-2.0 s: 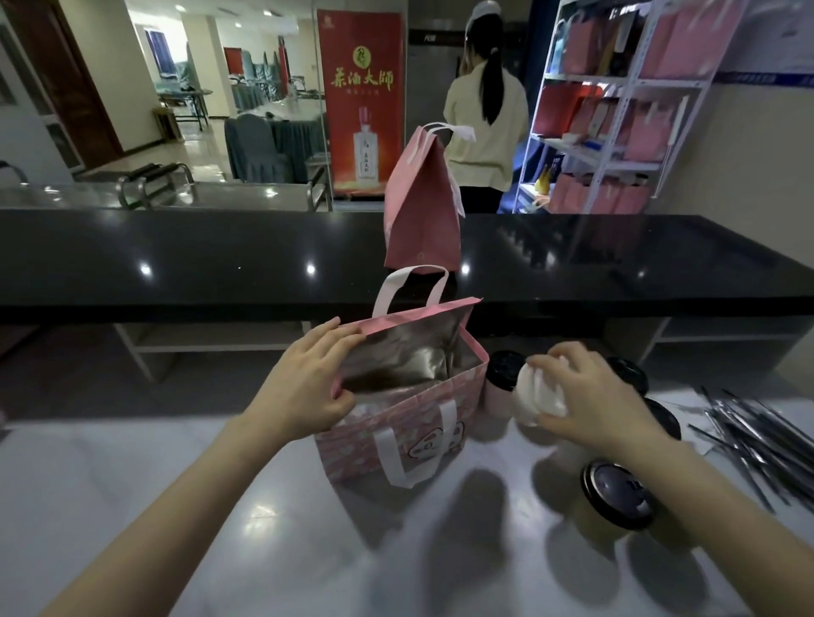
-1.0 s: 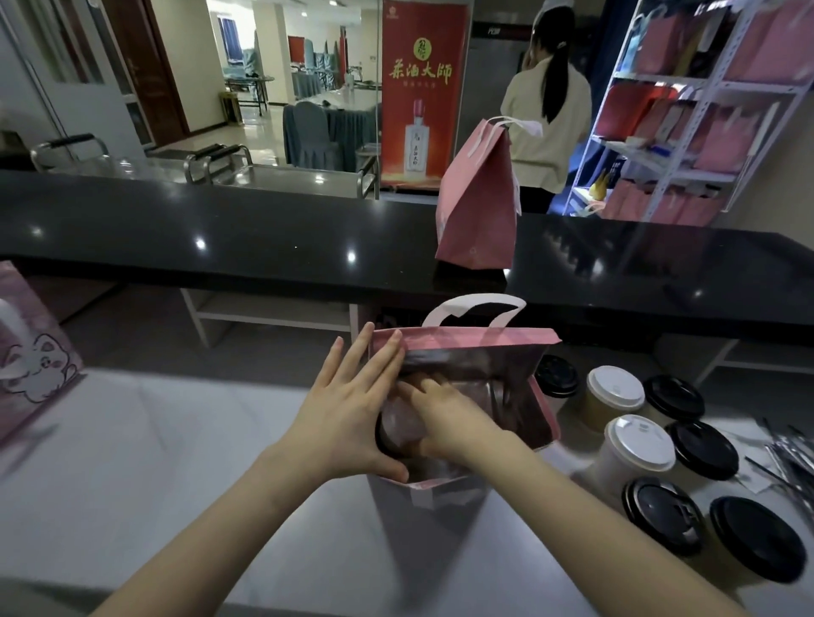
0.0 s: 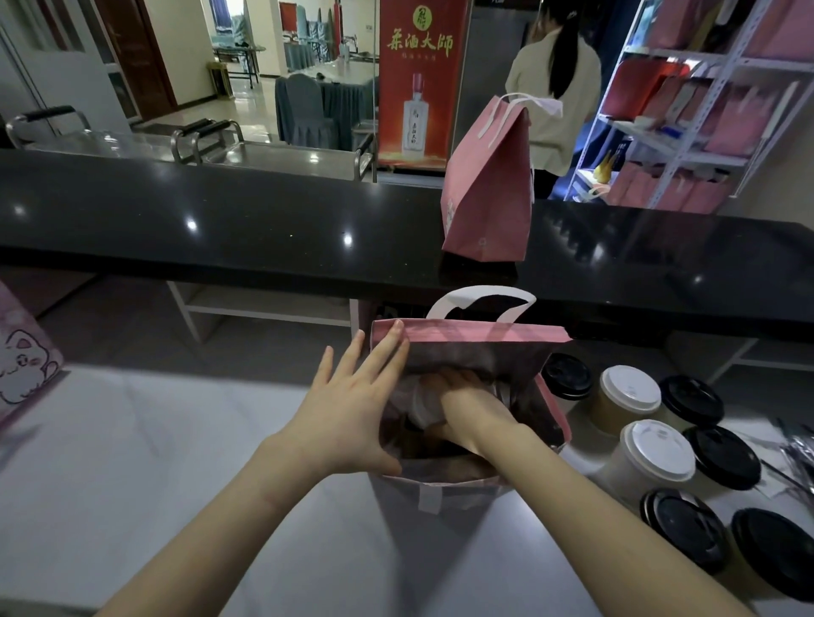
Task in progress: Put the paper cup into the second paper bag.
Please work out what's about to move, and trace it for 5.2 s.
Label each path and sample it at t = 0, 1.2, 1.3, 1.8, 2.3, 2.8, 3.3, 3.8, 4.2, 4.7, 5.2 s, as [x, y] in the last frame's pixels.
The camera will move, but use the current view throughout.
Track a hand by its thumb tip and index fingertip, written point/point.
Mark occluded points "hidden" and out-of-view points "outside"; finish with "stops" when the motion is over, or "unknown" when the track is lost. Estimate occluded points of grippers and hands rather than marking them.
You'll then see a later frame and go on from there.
white paper cup with white lid: [429, 403] [417, 439] [412, 432] [396, 412] [438, 394] stops
white paper cup with black lid: [565, 382] [565, 382] [565, 382] [565, 382] [565, 382] [556, 381] [580, 365] [505, 367] [464, 410] [458, 404] [453, 398]
pink cat-print bag with white handles: [466, 410] [469, 423] [472, 423] [455, 413] [435, 400] [422, 407] [435, 409] [435, 416] [445, 410] [453, 414] [457, 415]
left hand: [403, 464]/[405, 331] [408, 471]/[407, 333] [405, 468]/[406, 331] [412, 439]/[405, 319] [431, 375]/[436, 304] [443, 377]/[450, 301] [451, 420]/[458, 308] [464, 448]/[462, 335] [450, 457]/[448, 343] [431, 440]/[441, 332] [431, 422]/[435, 321]
right hand: [427, 425]/[421, 374] [422, 461]/[407, 406] [419, 450]/[400, 398] [395, 435]/[383, 377] [552, 365]/[550, 350] [554, 391]/[559, 344] [575, 391]/[579, 334] [501, 402]/[491, 316] [481, 433]/[460, 375] [467, 424]/[452, 372] [462, 416]/[451, 374]

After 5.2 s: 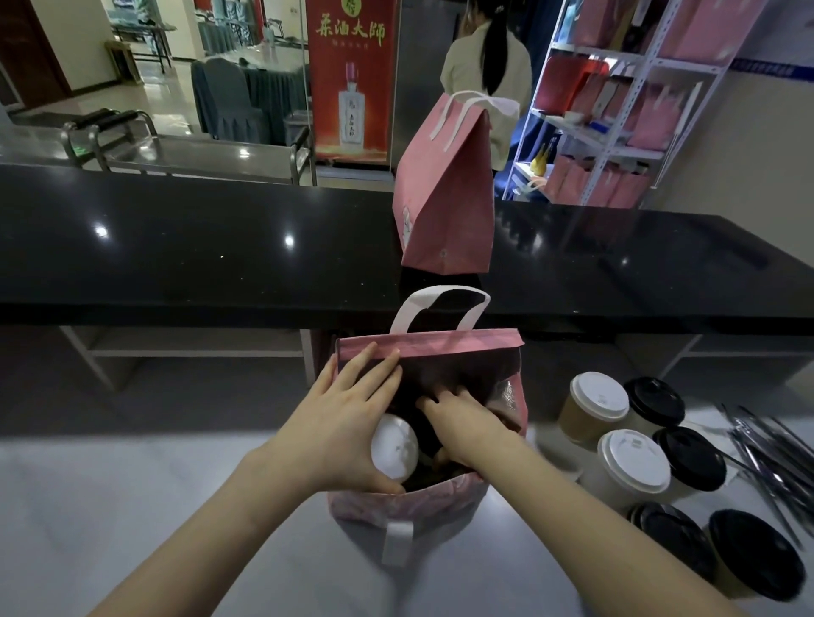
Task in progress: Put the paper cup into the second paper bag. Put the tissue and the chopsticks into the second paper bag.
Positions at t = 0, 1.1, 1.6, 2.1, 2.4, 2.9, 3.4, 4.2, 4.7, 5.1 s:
white paper cup with black lid: [426, 430] [462, 409] hidden hidden hidden hidden hidden hidden hidden hidden
pink cat-print bag with white handles: [426, 433] [413, 430] [390, 414] stops
white tissue: hidden hidden [678, 442] [678, 442] [677, 432] [667, 431] [730, 376] [419, 365] hidden hidden
left hand: [411, 480]/[404, 356] [447, 431]/[444, 410] [775, 456]/[768, 454] [720, 430]/[708, 410] [701, 420]/[691, 404] [690, 417]/[684, 404] [762, 373]/[774, 368] [410, 362]/[422, 344] [447, 357]/[448, 335] [736, 402]/[743, 397]
right hand: [437, 450]/[422, 402] [543, 430]/[543, 407] outside [770, 448]/[764, 424] [729, 424]/[718, 403] [719, 424]/[720, 421] [800, 377]/[803, 366] [458, 358]/[455, 341] [489, 373]/[478, 353] [766, 424]/[762, 420]

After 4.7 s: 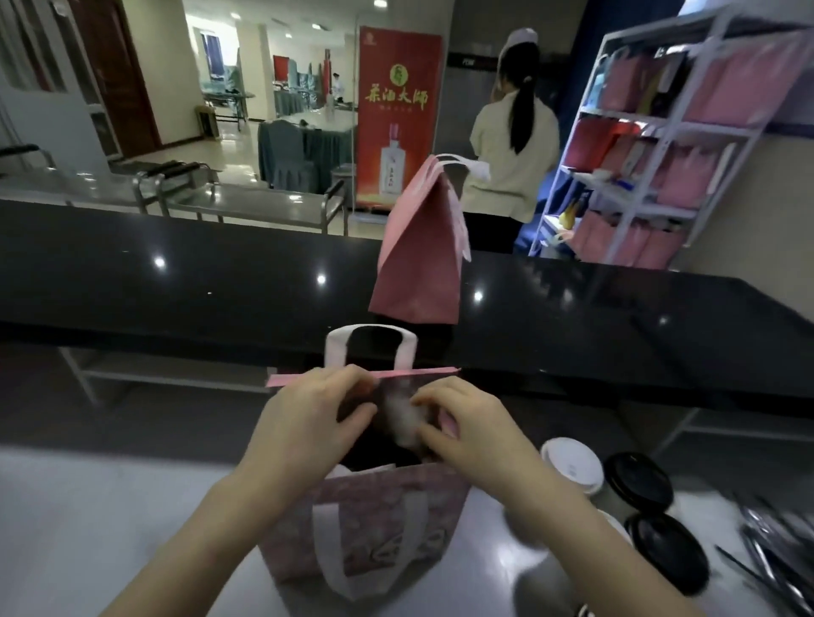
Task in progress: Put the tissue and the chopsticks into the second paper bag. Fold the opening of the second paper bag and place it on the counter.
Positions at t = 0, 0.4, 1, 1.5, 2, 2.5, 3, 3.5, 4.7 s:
pink cat-print bag with white handles: [366, 483] [366, 483] [366, 483] [366, 483] [366, 483] [366, 483] [366, 483] [387, 475] [375, 467]
wrapped black chopsticks: hidden hidden outside outside outside [681, 428] [350, 402] [340, 441] hidden
left hand: [371, 407]/[376, 384] [695, 492]/[703, 486] [811, 591]/outside outside outside [695, 438]/[667, 426] [311, 419]/[331, 399] [308, 477]/[316, 414] [300, 423]/[304, 393]
right hand: [418, 428]/[411, 405] [751, 524]/[746, 518] outside outside outside [701, 439]/[671, 411] [392, 405]/[349, 377] [386, 433]/[364, 428] [432, 415]/[432, 389]

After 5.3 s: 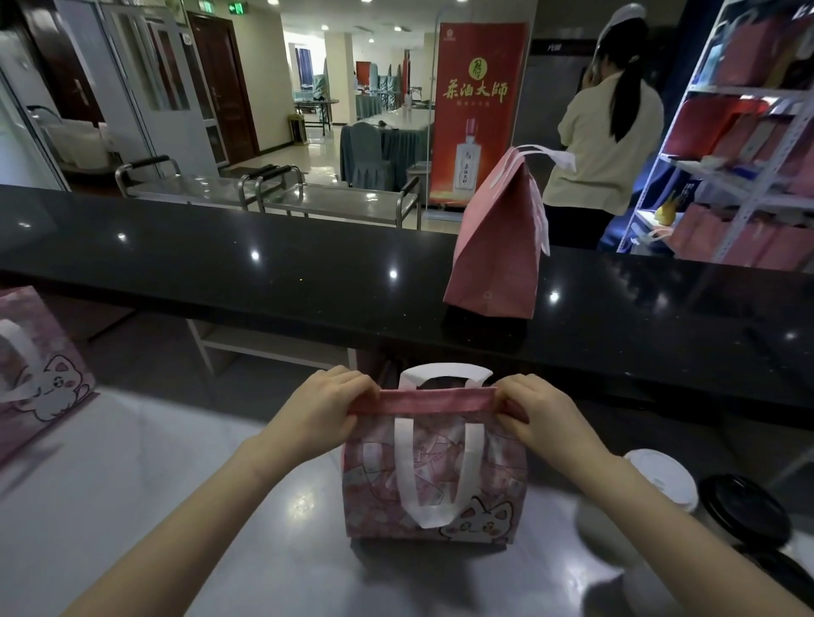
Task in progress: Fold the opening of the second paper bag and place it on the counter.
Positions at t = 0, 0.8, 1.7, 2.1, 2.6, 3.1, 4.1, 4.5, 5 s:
pink cat-print bag with white handles: [435, 464] [436, 468] [434, 476] [433, 473] [434, 470] [447, 478] [419, 539] [401, 548] [378, 433]
left hand: [364, 412]/[376, 400] [380, 373]/[387, 365] [430, 407]/[429, 404] [402, 409]/[404, 380] [356, 420]/[356, 414] [341, 441]/[340, 429] outside outside outside/[169, 601]
right hand: [496, 419]/[494, 407] [502, 393]/[491, 377] [434, 410]/[431, 406] [471, 391]/[463, 389] [501, 403]/[499, 403] [518, 410]/[513, 412] outside outside outside

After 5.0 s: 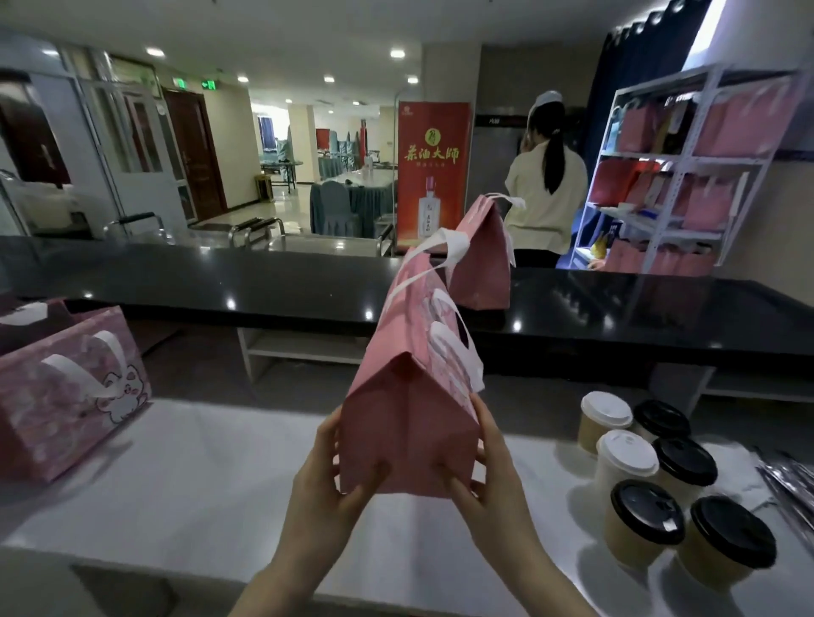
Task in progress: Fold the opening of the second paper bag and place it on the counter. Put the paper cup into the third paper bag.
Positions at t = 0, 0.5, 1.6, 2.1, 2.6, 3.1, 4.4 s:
pink cat-print bag with white handles: [411, 388] [385, 280] [395, 254] stops
pink cat-print bag with white handles: [70, 388] [70, 388] [70, 388] [70, 388] [70, 388] [95, 408] [465, 431]
left hand: [388, 467]/[353, 409] [367, 312]/[345, 273] [365, 292]/[352, 261] [251, 392]/[257, 378] [47, 424]/[35, 408] [7, 374]/outside [390, 444]/[398, 432]
right hand: [439, 467]/[475, 398] [398, 312]/[422, 265] [406, 285]/[428, 255] [297, 363]/[291, 357] [125, 397]/[112, 381] [71, 350]/[41, 334] [483, 449]/[475, 443]

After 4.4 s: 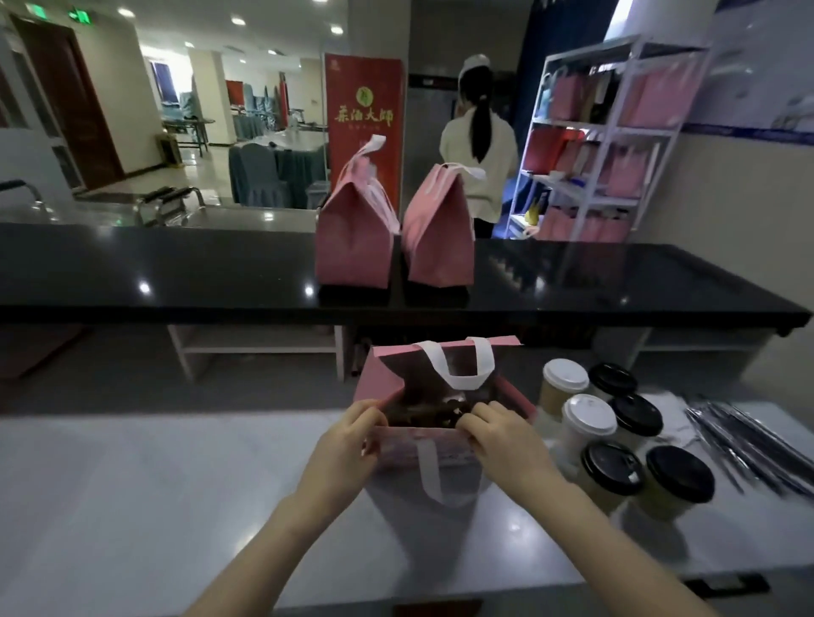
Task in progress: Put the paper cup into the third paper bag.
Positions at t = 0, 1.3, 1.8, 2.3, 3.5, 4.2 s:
pink cat-print bag with white handles: [439, 413] [483, 386] [488, 391] [477, 382] [479, 398] [473, 395]
brown paper cup with black lid: [608, 476] [608, 476] [613, 488] [627, 347] [463, 399] [441, 414]
left hand: [377, 448]/[387, 435] [466, 386]/[465, 361] [479, 379]/[473, 384] [461, 353]/[460, 301] [476, 426]/[453, 338] [471, 421]/[446, 340]
right hand: [475, 441]/[466, 436] [596, 432]/[583, 410] [629, 503]/[589, 452] [652, 377]/[622, 308] [475, 412]/[447, 359] [449, 420]/[423, 375]

